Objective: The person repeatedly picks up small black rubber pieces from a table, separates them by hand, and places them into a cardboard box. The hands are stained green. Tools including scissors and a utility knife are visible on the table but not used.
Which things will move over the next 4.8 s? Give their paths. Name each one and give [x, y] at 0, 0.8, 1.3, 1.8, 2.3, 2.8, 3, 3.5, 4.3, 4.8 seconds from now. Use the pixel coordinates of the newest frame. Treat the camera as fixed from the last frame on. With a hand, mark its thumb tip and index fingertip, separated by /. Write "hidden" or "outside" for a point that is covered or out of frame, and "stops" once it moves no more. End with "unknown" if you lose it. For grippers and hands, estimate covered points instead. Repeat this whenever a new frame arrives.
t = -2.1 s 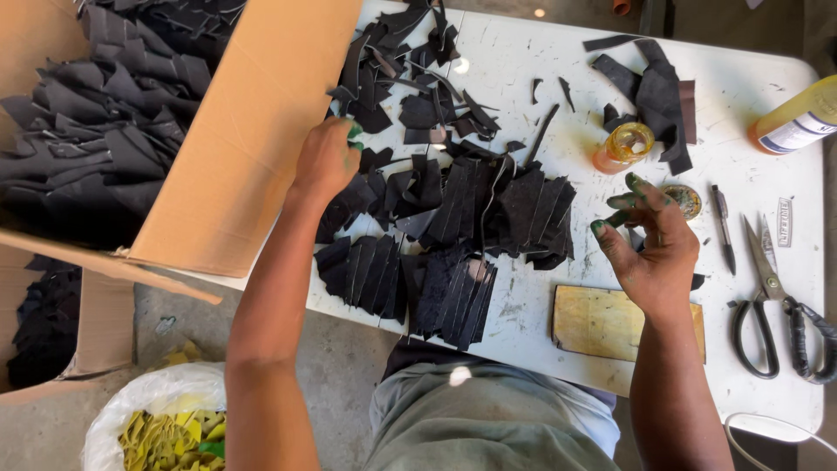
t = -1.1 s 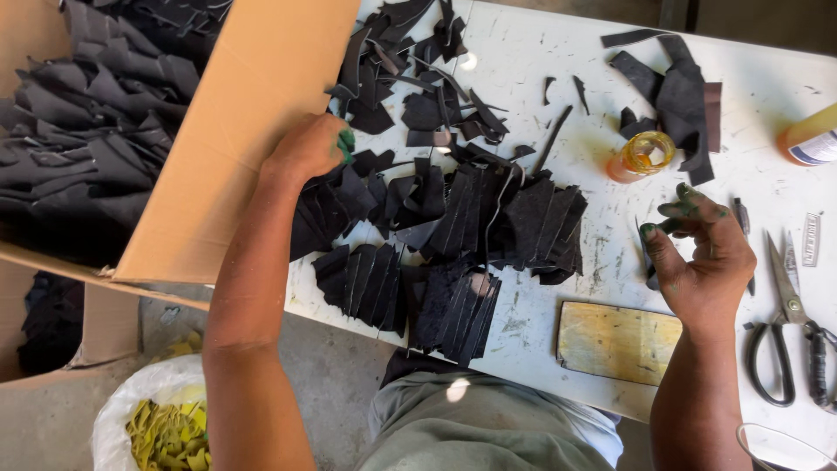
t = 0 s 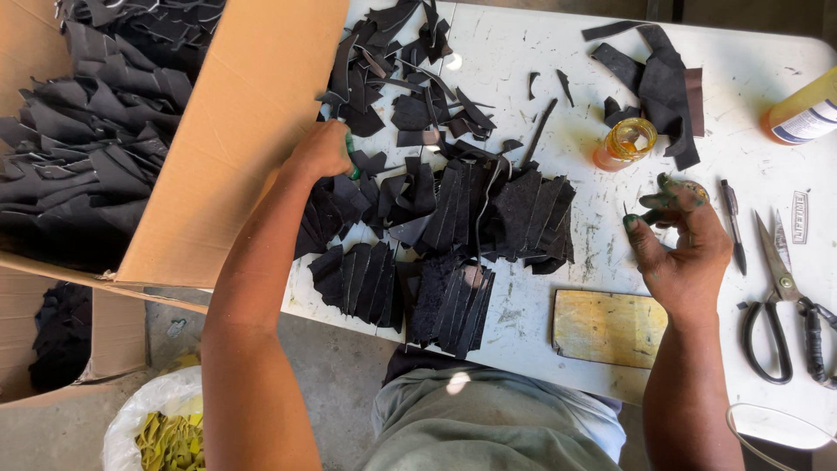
black angular rubber piece: hidden [452, 74] [498, 88] [477, 50] [474, 56] [524, 72] [550, 80] [567, 82] [538, 120] [538, 120]
long black rubber piece: hidden hidden hidden hidden hidden hidden [372, 185] [516, 142] [514, 144] [507, 146]
left hand: [349, 170]/[343, 148] [428, 71]/[435, 55] [460, 81]/[475, 68] [434, 44]/[410, 8] [445, 105]/[444, 59] [348, 196]/[350, 159] [375, 220]/[359, 160] [506, 151]/[492, 115] [506, 161]/[500, 147] [508, 161]/[508, 134]
right hand: [634, 222]/[666, 192] [620, 222]/[650, 182] [489, 116]/[536, 17] [489, 66]/outside [502, 42]/[513, 33] [541, 75]/[574, 23] [562, 96]/[590, 36] [580, 85]/[590, 44] [594, 189]/[607, 159] [617, 194]/[624, 156]

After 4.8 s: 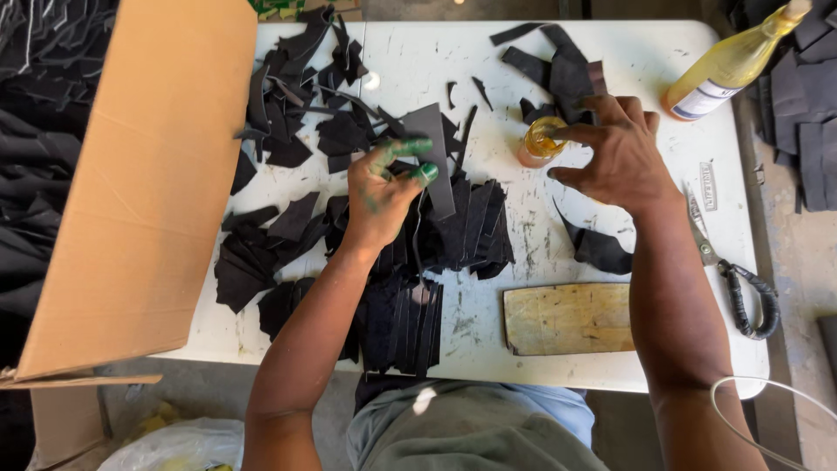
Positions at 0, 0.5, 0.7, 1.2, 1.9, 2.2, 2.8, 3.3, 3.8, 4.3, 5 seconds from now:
long black rubber piece: [430, 157] [479, 203] [493, 213] [491, 214] [486, 211] [483, 204] [475, 204] [474, 196] [478, 196] [467, 205] [484, 218]
left hand: [435, 172]/[429, 145] [467, 208]/[470, 175] [473, 220]/[485, 182] [469, 220]/[479, 179] [467, 216]/[477, 172] [465, 214]/[470, 183] [466, 226]/[468, 168] [461, 233]/[466, 163] [468, 243]/[470, 165] [460, 239]/[462, 159] [462, 267]/[480, 177]
right hand: [554, 184]/[554, 146] [543, 251]/[535, 198] [532, 258]/[526, 193] [522, 269]/[517, 213] [498, 281]/[496, 233] [507, 285]/[507, 242] [509, 292]/[502, 244] [506, 303]/[493, 255] [514, 302]/[500, 260] [508, 312]/[500, 262] [492, 298]/[491, 242]

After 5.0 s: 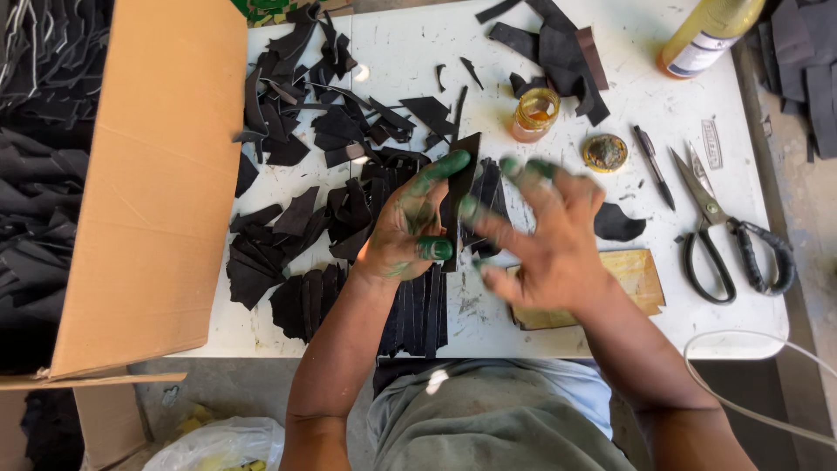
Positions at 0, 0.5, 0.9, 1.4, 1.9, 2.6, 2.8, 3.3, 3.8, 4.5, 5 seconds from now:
long black rubber piece: [458, 196] [443, 204] [405, 185] [407, 202] [419, 191] [442, 196] stops
black pointed rubber piece: hidden hidden hidden hidden hidden hidden [353, 129] [355, 133] [427, 168] [461, 196] [464, 186]
left hand: [445, 248]/[457, 158] [457, 245]/[450, 169] [430, 208]/[402, 149] [402, 202]/[403, 215] [435, 211]/[448, 207] [328, 142]/[342, 111] [332, 134]/[337, 119] [379, 173]/[364, 139] [417, 181]/[410, 159] [447, 206]/[446, 171] [447, 207]/[449, 167]
right hand: [477, 275]/[471, 220] [548, 167]/[567, 95] [448, 214]/[486, 111] [434, 126]/[454, 47] [515, 146]/[518, 97] [569, 140]/[583, 105] [561, 140]/[575, 100] [528, 156]/[537, 124] [556, 199]/[544, 148] [502, 244]/[487, 188] [491, 250]/[478, 193]

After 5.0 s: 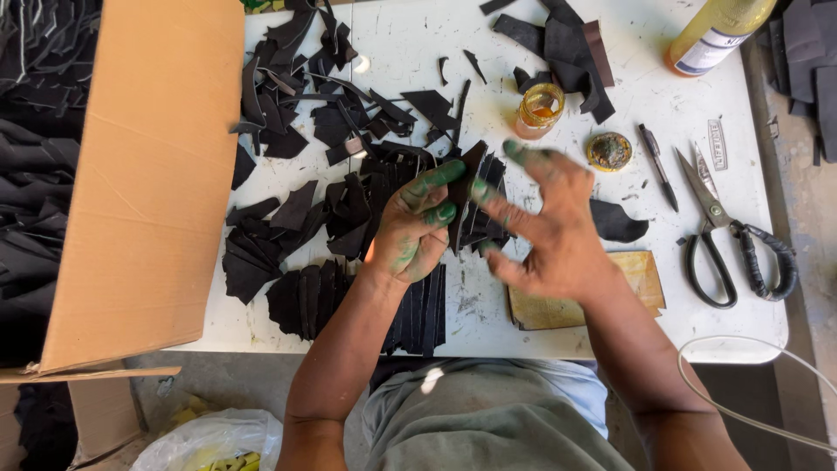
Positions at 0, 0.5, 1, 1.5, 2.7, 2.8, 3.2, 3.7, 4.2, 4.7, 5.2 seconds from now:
black pointed rubber piece: [466, 191] [445, 176] [463, 180] [459, 180] [454, 191] [454, 194] [431, 202] [282, 229] [297, 206] stops
left hand: [448, 212]/[450, 171] [430, 213]/[435, 163] [443, 213]/[448, 163] [442, 208]/[447, 157] [441, 229]/[447, 173] [445, 226]/[440, 174] [427, 212]/[410, 164] [276, 260]/[278, 249] [266, 214]/[286, 204] [278, 121]/[264, 104] [258, 100]/[252, 101]
right hand: [491, 258]/[481, 199] [559, 133]/[551, 109] [505, 208]/[494, 149] [489, 245]/[474, 214] [485, 214]/[482, 172] [499, 193]/[502, 142] [524, 231]/[538, 181] [520, 230]/[529, 188] [512, 221]/[514, 182] [533, 189]/[539, 150] [565, 163]/[576, 132]

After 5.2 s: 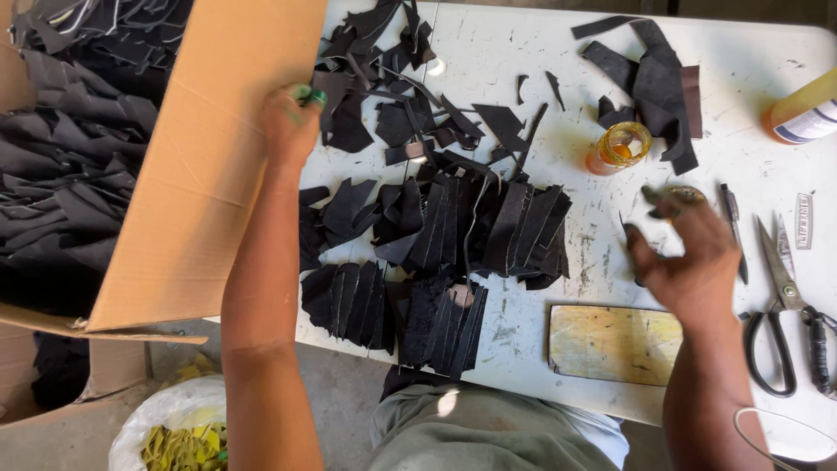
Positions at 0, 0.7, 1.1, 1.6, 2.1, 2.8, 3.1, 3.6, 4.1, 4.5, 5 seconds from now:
black tapered rubber piece: [332, 94] [414, 138] [486, 177] [534, 220] [529, 224] [531, 206] [533, 212] [524, 244] [469, 207] [341, 188] [333, 192]
left hand: [320, 99]/[314, 98] [408, 169]/[391, 128] [462, 182]/[453, 161] [522, 225]/[533, 187] [521, 225]/[538, 179] [522, 234]/[540, 160] [517, 247]/[540, 172] [508, 276]/[535, 204] [467, 219]/[445, 145] [337, 197]/[333, 178] [326, 195]/[316, 171]
right hand: [632, 229]/[650, 201] [592, 204]/[605, 165] [620, 207]/[631, 166] [613, 280]/[599, 207] [566, 292]/[573, 227] [535, 317]/[547, 274] [531, 307]/[542, 254] [560, 282]/[575, 219] [585, 300]/[612, 257] [566, 293]/[587, 261] [567, 296]/[587, 261]

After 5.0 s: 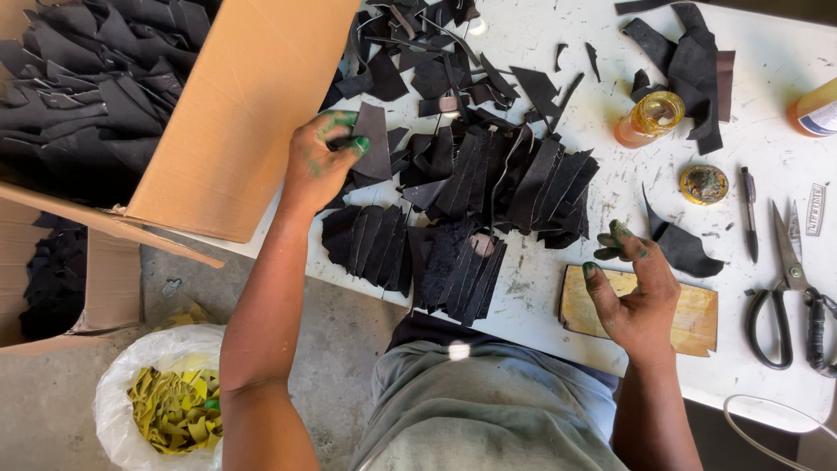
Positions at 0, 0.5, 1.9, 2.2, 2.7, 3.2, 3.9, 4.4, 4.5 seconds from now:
black tapered rubber piece: [371, 141] [352, 128] [381, 158] stops
wide black rubber piece: hidden hidden [360, 72] [377, 84] [558, 155] [564, 196] [562, 196] [564, 188] [564, 186]
left hand: [364, 144]/[357, 120] [341, 132]/[331, 106] [380, 108]/[379, 107] [363, 68]/[362, 75] [541, 189]/[527, 146] [542, 214]/[560, 175] [541, 210]/[563, 170] [552, 199]/[570, 158] [550, 197]/[569, 157]
right hand: [591, 265]/[615, 232] [593, 264]/[610, 238] [628, 170]/[641, 139] [652, 173]/[663, 132] [598, 184]/[671, 113] [652, 231]/[675, 163] [598, 256]/[612, 199] [559, 266]/[578, 211] [552, 271]/[567, 219]

